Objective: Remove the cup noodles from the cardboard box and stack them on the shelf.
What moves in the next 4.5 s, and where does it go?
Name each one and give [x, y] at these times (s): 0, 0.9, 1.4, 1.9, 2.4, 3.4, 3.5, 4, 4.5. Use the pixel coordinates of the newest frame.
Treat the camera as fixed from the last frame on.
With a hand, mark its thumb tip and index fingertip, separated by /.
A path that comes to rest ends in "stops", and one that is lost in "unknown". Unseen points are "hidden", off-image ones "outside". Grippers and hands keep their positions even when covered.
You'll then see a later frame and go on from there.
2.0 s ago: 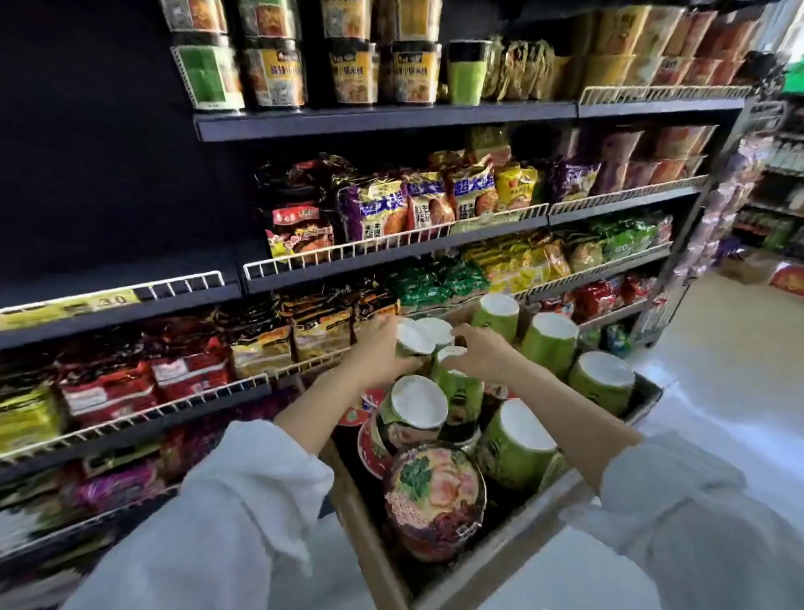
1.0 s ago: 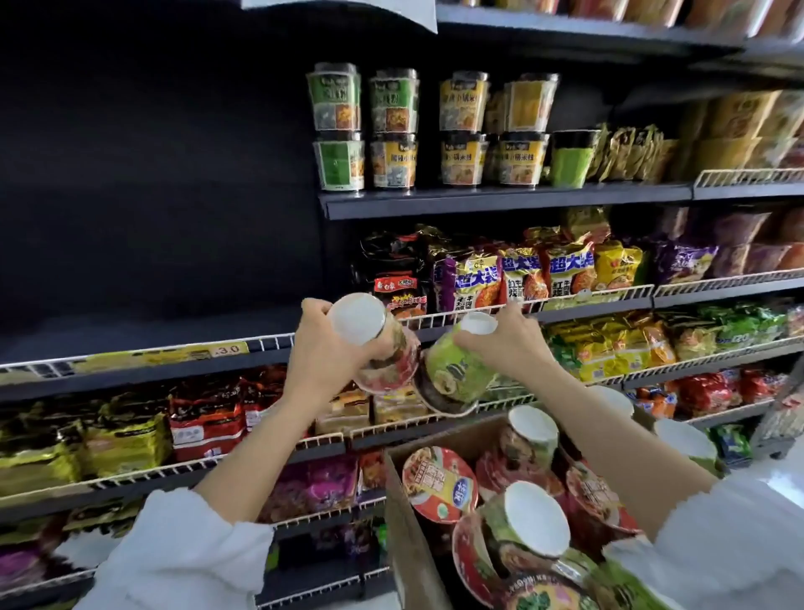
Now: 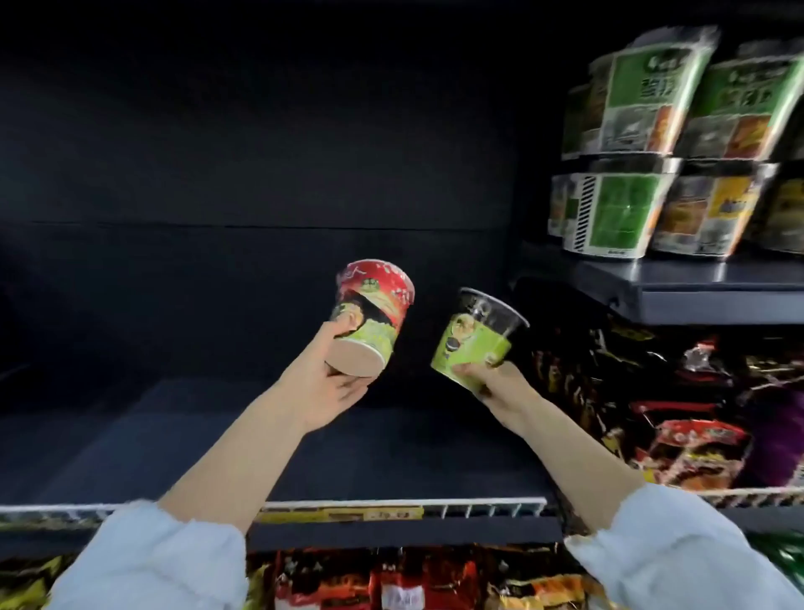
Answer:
red and green noodle cup: [371, 317] [423, 313] [471, 302] stops
green noodle cup with black rim: [477, 340] [473, 364] [468, 375] stops
left hand: [358, 323]/[361, 354] [448, 343]/[422, 322] [491, 337]/[464, 311] [486, 339]/[462, 314] [480, 331]/[487, 325] outside outside outside outside
right hand: [451, 371]/[462, 360] [476, 396]/[482, 369] [479, 325]/[490, 306] [479, 322]/[491, 311] [511, 337]/[507, 331] outside outside outside outside

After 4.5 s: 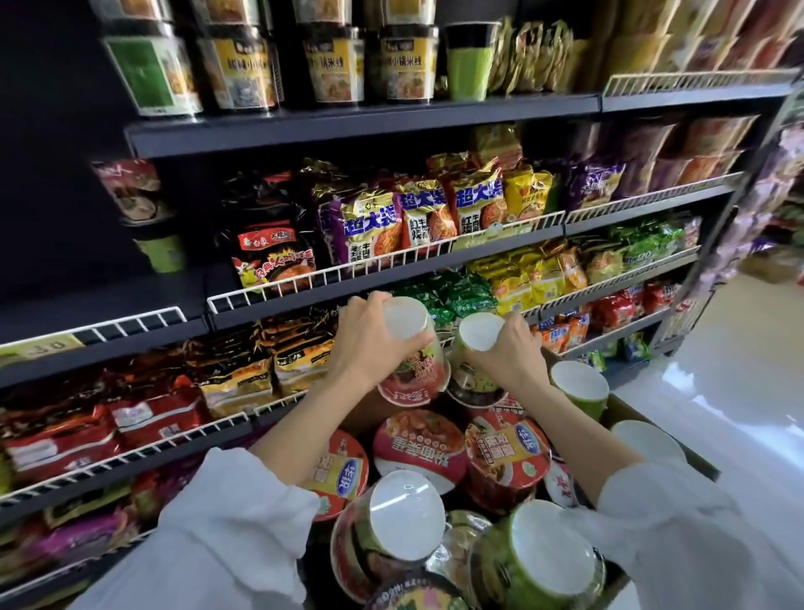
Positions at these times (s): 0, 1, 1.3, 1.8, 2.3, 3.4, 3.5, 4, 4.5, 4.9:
red and green noodle cup: [410, 352] [17, 274] outside [53, 220] [116, 207] [142, 203] [130, 201] stops
green noodle cup with black rim: [479, 358] [114, 275] [105, 241] [171, 255] [180, 268] [158, 272] [157, 264] stops
green noodle cup with black rim: [578, 389] [578, 389] [578, 389] [578, 389] [578, 389] [578, 389] [578, 389] [578, 389] [578, 389] [571, 403]
green noodle cup with black rim: [648, 444] [648, 444] [648, 444] [648, 444] [648, 444] [648, 444] [648, 444] [648, 444] [648, 444] [621, 468]
left hand: [433, 330]/[389, 292] outside outside [10, 221]/[44, 238] [97, 227]/[87, 215] [124, 228]/[96, 210] [104, 225]/[93, 211] [181, 298]/[190, 300] [475, 396]/[473, 391] [582, 412]/[581, 357]
right hand: [455, 348]/[506, 319] [117, 262]/[101, 299] [61, 264]/[90, 269] [133, 283]/[170, 257] [152, 298]/[179, 265] [138, 251]/[169, 218] [150, 246]/[163, 221] [238, 320]/[225, 318] [525, 415]/[524, 414] [617, 440]/[623, 406]

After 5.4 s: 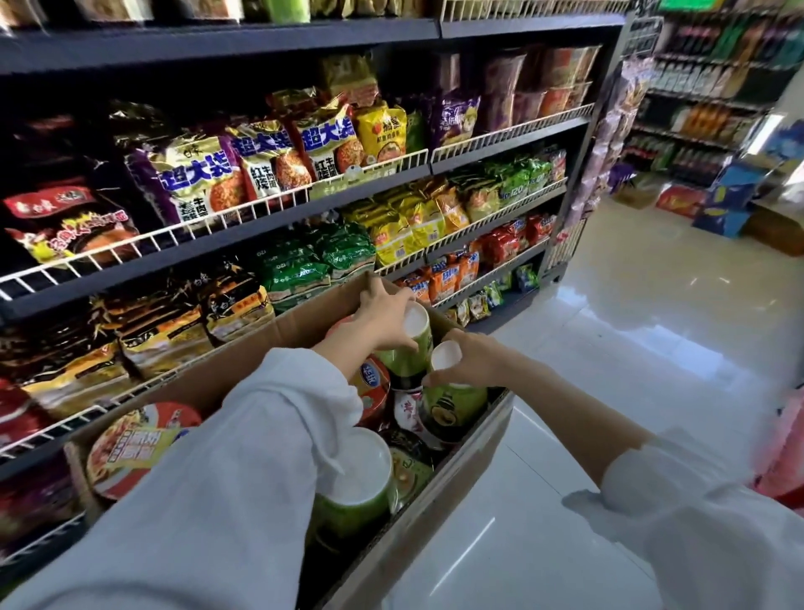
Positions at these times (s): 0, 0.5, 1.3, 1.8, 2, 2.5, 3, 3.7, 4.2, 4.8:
green noodle cup with black rim: [407, 340] [326, 273] outside outside outside outside outside outside outside outside
green noodle cup with black rim: [452, 392] [402, 326] outside outside outside outside outside outside stops
left hand: [419, 350]/[408, 298] [329, 277]/[268, 232] outside outside outside outside outside outside outside [98, 424]/[114, 406]
right hand: [419, 377]/[444, 350] [384, 296]/[423, 269] outside outside outside outside outside outside outside [129, 425]/[168, 396]

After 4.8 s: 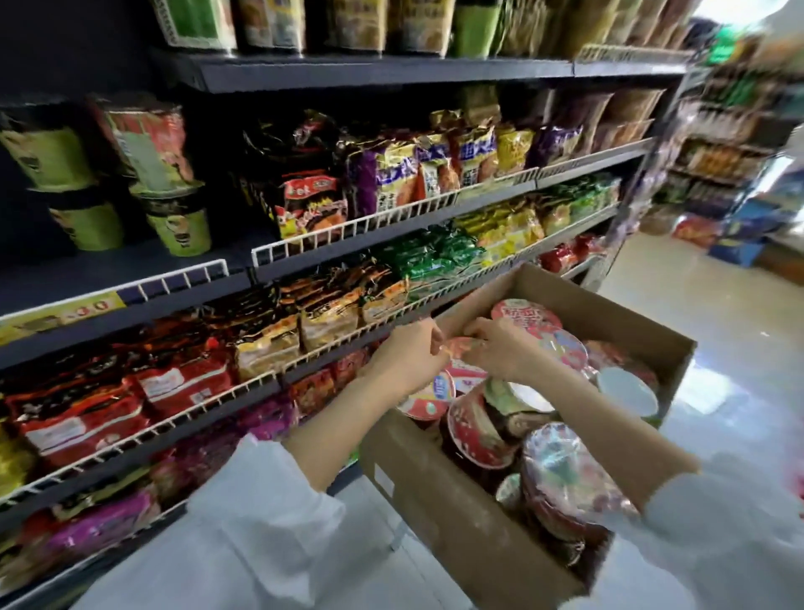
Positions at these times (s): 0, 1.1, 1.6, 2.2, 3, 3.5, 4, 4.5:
red and green noodle cup: [498, 415] [499, 346] [499, 306] [193, 275] outside outside outside outside
short red noodle cup: [425, 396] [425, 388] [423, 358] [96, 332] outside outside outside outside
left hand: [449, 347]/[442, 339] [452, 407]/[398, 358] [448, 350]/[387, 325] [114, 314]/[34, 286] outside outside outside outside
right hand: [458, 352]/[464, 337] [512, 317]/[520, 334] [528, 288]/[501, 325] [208, 299]/[205, 305] outside outside/[22, 229] outside/[29, 234] outside

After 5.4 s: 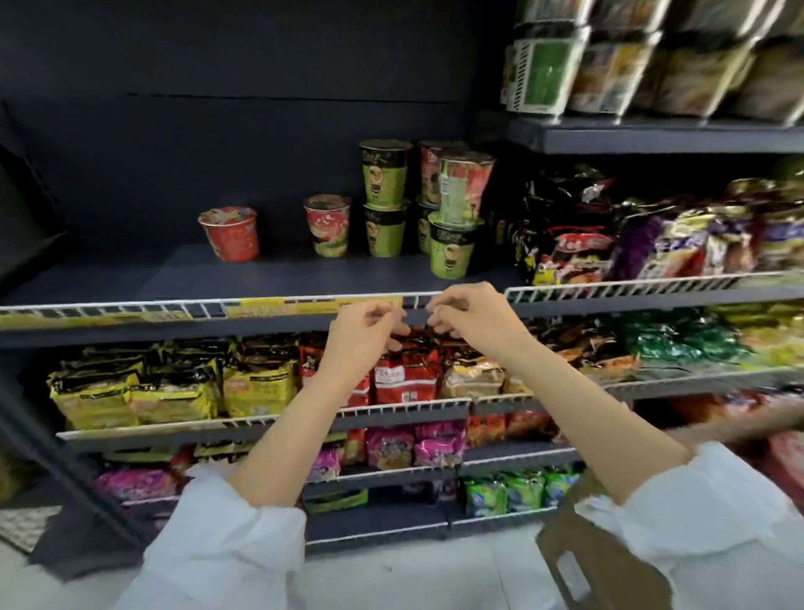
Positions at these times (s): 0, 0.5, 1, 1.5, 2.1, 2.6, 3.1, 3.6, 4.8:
red and green noodle cup: outside outside outside outside [562, 416] [329, 273] [329, 222] [353, 187] [394, 189]
green noodle cup with black rim: outside outside outside outside [611, 400] [414, 236] [394, 240] [392, 245] [391, 250]
left hand: [394, 311]/[406, 315] [786, 587]/[802, 593] outside outside [648, 420]/[518, 327] [360, 253]/[284, 209] [347, 209]/[300, 172] [366, 176]/[326, 141] [422, 257]/[421, 252]
right hand: [437, 305]/[426, 311] outside outside outside [651, 362]/[610, 408] [399, 255]/[400, 261] [370, 256]/[418, 244] [377, 249]/[425, 219] [444, 276]/[439, 271]

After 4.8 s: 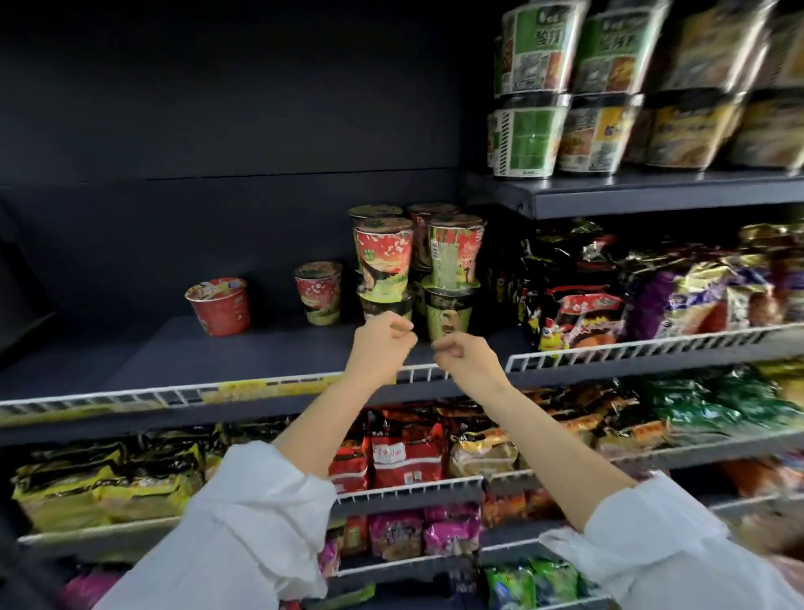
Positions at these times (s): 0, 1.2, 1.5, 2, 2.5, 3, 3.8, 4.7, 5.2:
red and green noodle cup: hidden outside outside outside outside [255, 419] [255, 289] [231, 282] [231, 282]
short red noodle cup: hidden outside outside outside outside [355, 399] [279, 251] [187, 250] [179, 260]
left hand: [413, 333]/[413, 327] outside outside outside outside/[681, 521] [284, 373]/[255, 352] [277, 276]/[259, 272] [179, 284]/[179, 277] [166, 276]/[175, 270]
right hand: [439, 352]/[433, 345] outside outside outside outside/[768, 500] [330, 372]/[358, 336] [268, 237]/[287, 232] [178, 238]/[204, 229] [174, 254]/[194, 239]

